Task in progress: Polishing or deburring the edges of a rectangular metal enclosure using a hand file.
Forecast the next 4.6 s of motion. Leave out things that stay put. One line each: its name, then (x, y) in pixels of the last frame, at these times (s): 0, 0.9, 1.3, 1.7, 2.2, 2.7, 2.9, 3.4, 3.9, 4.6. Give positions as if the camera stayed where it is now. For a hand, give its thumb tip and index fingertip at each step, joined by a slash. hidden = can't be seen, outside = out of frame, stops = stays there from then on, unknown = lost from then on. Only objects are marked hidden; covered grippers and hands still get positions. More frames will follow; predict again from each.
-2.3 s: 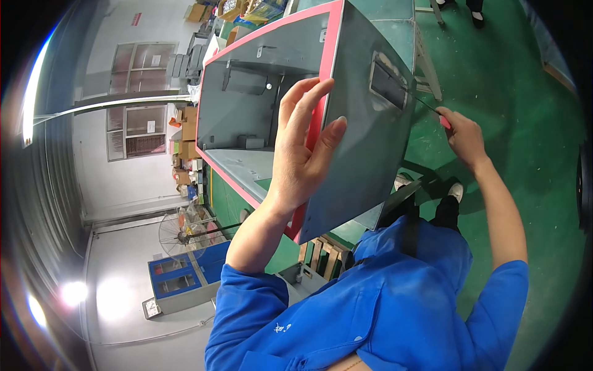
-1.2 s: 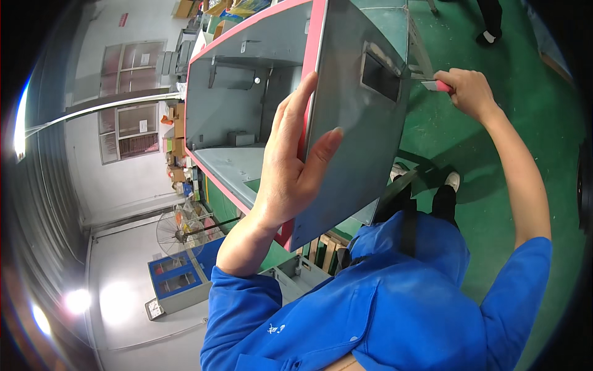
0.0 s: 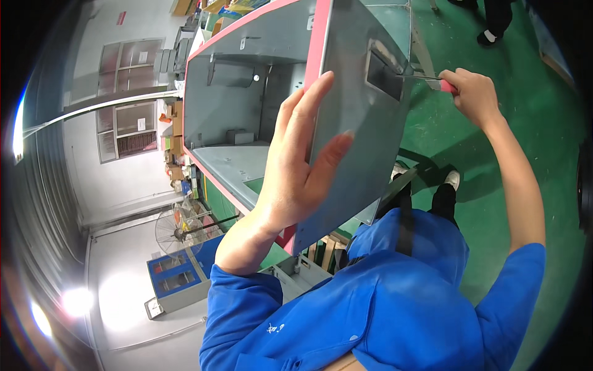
red-handled hand file: (428, 79) (419, 77) (419, 74) (419, 78) (420, 81) (427, 84) (422, 82) (427, 86) (434, 92) (426, 84)
pink utility knife: (446, 86) (431, 83) (432, 81) (432, 87) (433, 92) (438, 96) (436, 94) (434, 100) (450, 116) (441, 106)
left hand: (344, 140)/(326, 80) (343, 139)/(321, 81) (342, 138)/(312, 77) (342, 137)/(315, 76) (342, 139)/(319, 78) (345, 140)/(323, 79) (342, 138)/(321, 79) (344, 137)/(324, 78) (345, 137)/(328, 80) (345, 138)/(330, 82)
right hand: (456, 87)/(449, 81) (444, 82)/(439, 81) (446, 78)/(442, 77) (442, 85)/(433, 79) (443, 91)/(433, 80) (445, 96)/(437, 84) (447, 96)/(438, 84) (444, 98)/(438, 87) (454, 114)/(442, 92) (448, 100)/(431, 80)

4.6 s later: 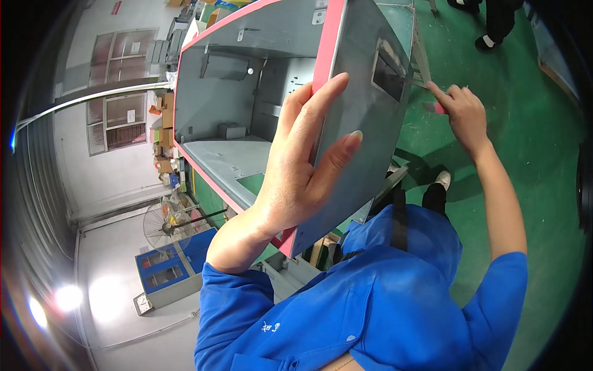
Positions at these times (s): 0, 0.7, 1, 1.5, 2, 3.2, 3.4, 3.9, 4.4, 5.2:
gray metal enclosure with pink rim: (298, 113) (299, 112) (297, 119) (298, 121) (301, 122) (263, 130) (262, 130) (261, 134) (264, 136) (257, 141)
red-handled hand file: (425, 86) (432, 87) (429, 84) (424, 78) (421, 78) (444, 133) (447, 98) (413, 45) (417, 67) (410, 82)
pink utility knife: (439, 109) (448, 109) (446, 103) (441, 91) (439, 82) (473, 135) (459, 107) (428, 53) (429, 75) (415, 92)
left hand: (350, 141)/(338, 81) (350, 142)/(343, 82) (351, 140)/(341, 79) (351, 142)/(337, 80) (351, 142)/(334, 81) (357, 137)/(346, 82) (357, 135)/(345, 81) (359, 132)/(348, 80) (360, 132)/(352, 85) (360, 136)/(350, 86)
right hand: (447, 103)/(431, 83) (453, 100)/(437, 82) (455, 94)/(436, 77) (448, 87)/(433, 76) (452, 85)/(443, 80) (464, 145)/(436, 119) (431, 102)/(426, 93) (401, 54)/(405, 61) (404, 69)/(406, 66) (402, 86)/(403, 79)

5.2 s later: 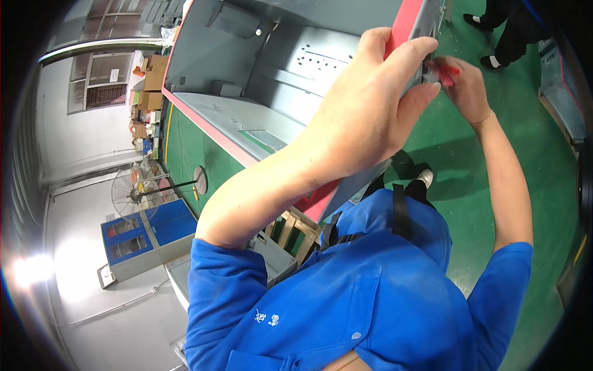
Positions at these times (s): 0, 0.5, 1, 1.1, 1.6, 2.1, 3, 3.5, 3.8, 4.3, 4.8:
gray metal enclosure with pink rim: (301, 74) (294, 82) (287, 86) (284, 88) (283, 95) (302, 132) (320, 127) (323, 131) (324, 134) (322, 133) (326, 127)
red-handled hand file: (443, 70) (451, 77) (457, 77) (456, 73) (459, 71) (445, 57) (447, 64) (448, 63) (450, 65) (449, 64) (446, 57)
pink utility knife: (446, 81) (451, 86) (455, 88) (453, 85) (453, 84) (457, 66) (453, 74) (453, 73) (454, 74) (456, 75) (454, 67)
left hand: (424, 96)/(429, 45) (426, 92)/(423, 39) (428, 89)/(417, 38) (428, 89)/(415, 38) (429, 77)/(413, 21) (273, 83)/(248, 34) (274, 85)/(250, 52) (273, 81)/(246, 53) (275, 83)/(247, 52) (275, 80)/(245, 50) (269, 75)/(243, 49)
right hand: (434, 72)/(438, 66) (438, 76)/(439, 67) (443, 78)/(439, 66) (443, 74)/(440, 64) (443, 75)/(436, 61) (439, 66)/(433, 55) (441, 75)/(433, 66) (444, 70)/(434, 63) (445, 68)/(436, 60) (446, 71)/(436, 63) (445, 64)/(440, 58)

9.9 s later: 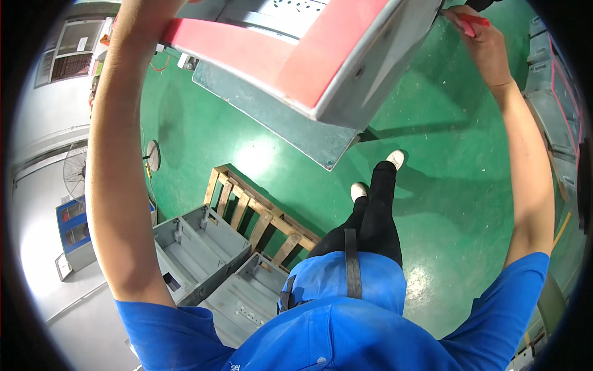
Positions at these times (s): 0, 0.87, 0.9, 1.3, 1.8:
gray metal enclosure with pink rim: (310, 37) (309, 17) (306, 18) (304, 4) outside
red-handled hand file: (463, 17) (491, 87) (490, 88) (475, 51) (486, 82)
pink utility knife: (468, 29) (501, 102) (504, 104) (491, 71) (493, 96)
right hand: (460, 23)/(455, 12) (490, 81)/(484, 77) (491, 81)/(484, 77) (483, 48)/(474, 42) (485, 75)/(481, 68)

